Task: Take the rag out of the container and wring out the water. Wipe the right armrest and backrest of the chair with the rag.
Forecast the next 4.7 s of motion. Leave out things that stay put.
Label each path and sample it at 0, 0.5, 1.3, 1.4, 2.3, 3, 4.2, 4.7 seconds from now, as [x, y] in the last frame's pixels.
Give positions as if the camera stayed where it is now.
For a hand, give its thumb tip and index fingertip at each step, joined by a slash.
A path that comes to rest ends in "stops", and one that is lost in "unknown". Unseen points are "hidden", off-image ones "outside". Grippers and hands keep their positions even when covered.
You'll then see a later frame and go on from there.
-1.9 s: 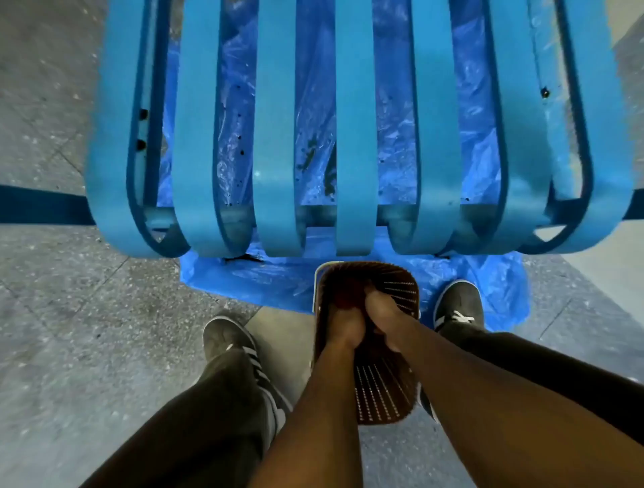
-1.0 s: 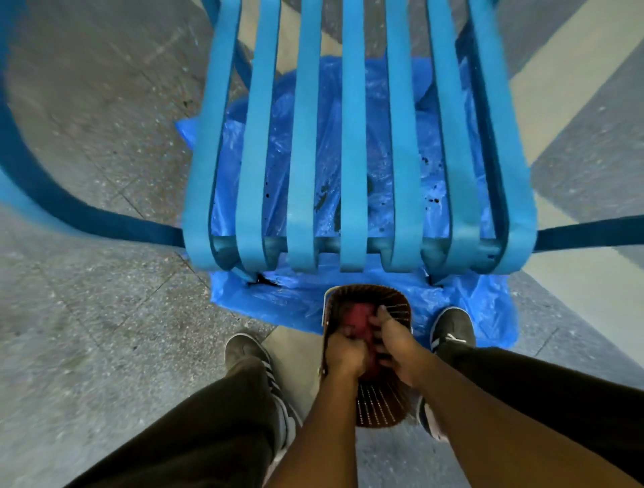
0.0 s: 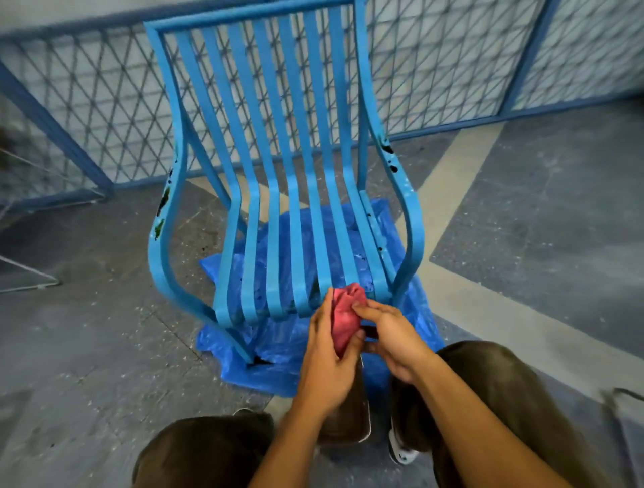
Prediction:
pink-red rag: [347, 314] [378, 256] [417, 185] [414, 191] [415, 198] [420, 190] [357, 186] [372, 138]
left hand: [360, 333]/[332, 289] [387, 258]/[370, 233] [404, 188]/[420, 173] [391, 192]/[415, 177] [388, 213]/[419, 186] [396, 204]/[418, 175] [373, 183]/[361, 163] [380, 149]/[373, 124]
right hand: [350, 309]/[338, 306] [468, 225]/[438, 231] [483, 207]/[423, 219] [483, 209]/[424, 219] [477, 204]/[420, 207] [476, 177]/[422, 189] [365, 176]/[370, 180] [440, 138]/[415, 150]

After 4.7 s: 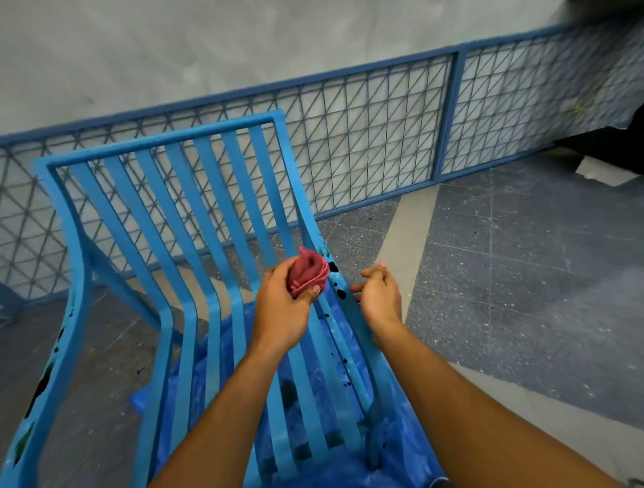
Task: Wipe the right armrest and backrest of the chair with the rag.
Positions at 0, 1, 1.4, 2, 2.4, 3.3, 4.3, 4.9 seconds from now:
pink-red rag: [308, 273] [332, 277] [345, 277] [343, 270] [341, 300] [309, 197] [327, 231] [334, 272]
left hand: [319, 285]/[307, 257] [307, 289]/[336, 270] [316, 295]/[349, 268] [316, 288]/[346, 260] [313, 313]/[345, 292] [300, 217]/[303, 188] [312, 247]/[327, 222] [309, 283]/[339, 264]
right hand: [383, 262]/[360, 272] [391, 264]/[371, 269] [392, 264]/[373, 269] [391, 264]/[376, 267] [391, 264]/[374, 267] [370, 236]/[355, 246] [375, 239]/[361, 245] [371, 237]/[359, 240]

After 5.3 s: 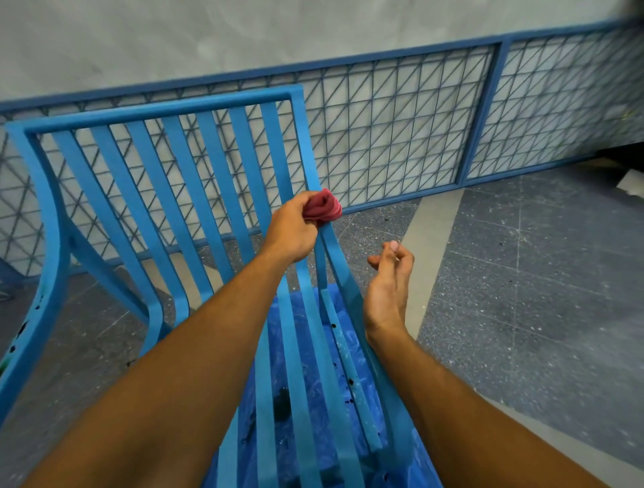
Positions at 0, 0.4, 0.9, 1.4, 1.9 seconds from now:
pink-red rag: [323, 206] [323, 188] [354, 264] [378, 334] [333, 385]
left hand: [307, 230]/[323, 197] [307, 210]/[319, 177] [332, 281]/[358, 253] [343, 364]/[382, 316] [341, 387]/[333, 376]
right hand: [393, 245]/[381, 245] [390, 243]/[377, 243] [411, 256]/[389, 257] [435, 331]/[403, 330] [404, 343]/[378, 356]

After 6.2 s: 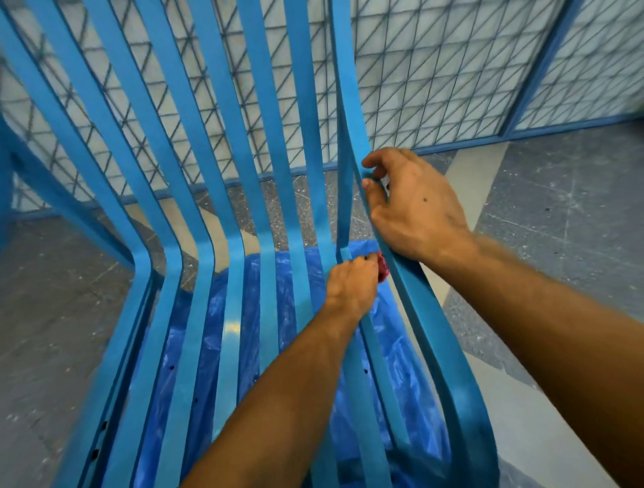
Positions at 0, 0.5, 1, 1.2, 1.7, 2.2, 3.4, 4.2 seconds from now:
pink-red rag: [381, 267] [369, 259] [360, 253] [367, 267] [391, 311] [426, 374] [363, 323] [383, 478]
right hand: [364, 177]/[365, 158] [362, 164]/[357, 150] [358, 164]/[355, 153] [358, 164]/[355, 155] [356, 166]/[354, 156] [355, 167]/[354, 155] [361, 169]/[357, 152] [352, 182]/[360, 167]

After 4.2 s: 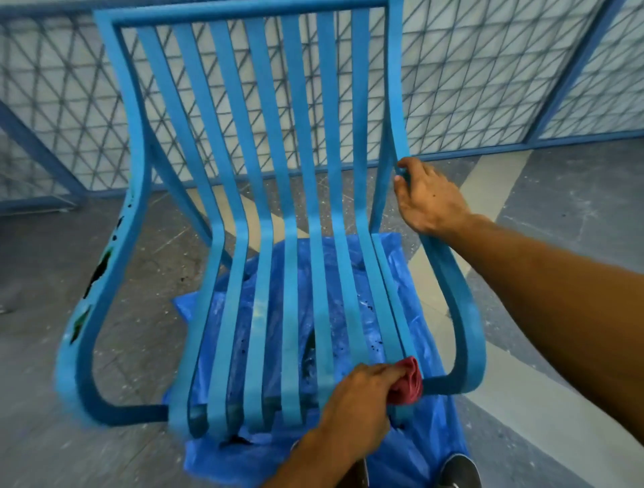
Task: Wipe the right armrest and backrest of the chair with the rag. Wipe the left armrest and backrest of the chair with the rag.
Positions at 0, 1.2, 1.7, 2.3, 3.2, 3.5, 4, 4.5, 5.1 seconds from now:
pink-red rag: [406, 382] [46, 366] [60, 430] [175, 478] [185, 445] [157, 442] [75, 446] [107, 358] [22, 333]
left hand: [375, 402]/[409, 362] [20, 418]/[30, 358] [73, 471]/[48, 425] [186, 487]/[177, 475] [196, 441]/[187, 428] [167, 441]/[157, 428] [87, 439]/[65, 438] [70, 377]/[69, 359] [35, 370]/[57, 350]
right hand: [397, 177]/[401, 167] [69, 327]/[41, 388] [86, 335]/[72, 380] [86, 389]/[82, 414] [121, 359]/[113, 407] [105, 368]/[98, 416] [127, 367]/[89, 424] [134, 343]/[111, 345] [31, 353]/[18, 329]

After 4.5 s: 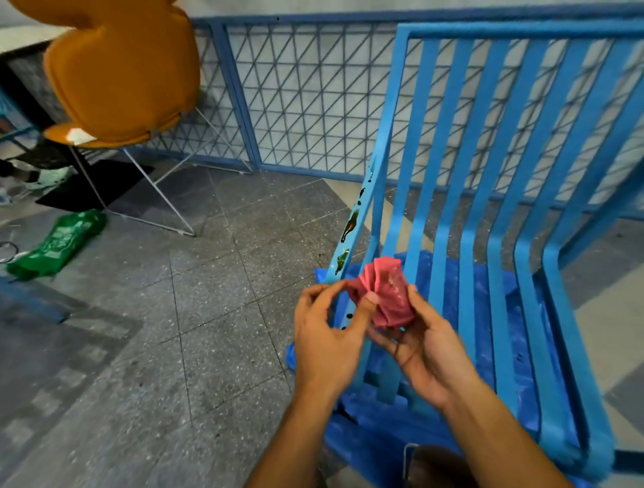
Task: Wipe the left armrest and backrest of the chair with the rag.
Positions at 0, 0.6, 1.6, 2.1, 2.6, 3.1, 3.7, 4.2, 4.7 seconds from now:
pink-red rag: [383, 293] [321, 253] [309, 310] [362, 276] [336, 235] [335, 223] [349, 197] [346, 218] [345, 222]
left hand: [369, 296]/[355, 283] [313, 282]/[329, 273] [288, 281]/[304, 275] [309, 277]/[321, 269] [317, 266]/[336, 276] [320, 268]/[336, 278] [341, 230]/[335, 232] [315, 222]/[314, 232] [314, 220]/[317, 232]
right hand: [404, 289]/[377, 284] [326, 269]/[316, 248] [318, 336]/[308, 310] [373, 280]/[372, 256] [337, 252]/[337, 228] [337, 234]/[339, 207] [350, 208]/[350, 188] [354, 238]/[340, 211] [355, 242]/[342, 213]

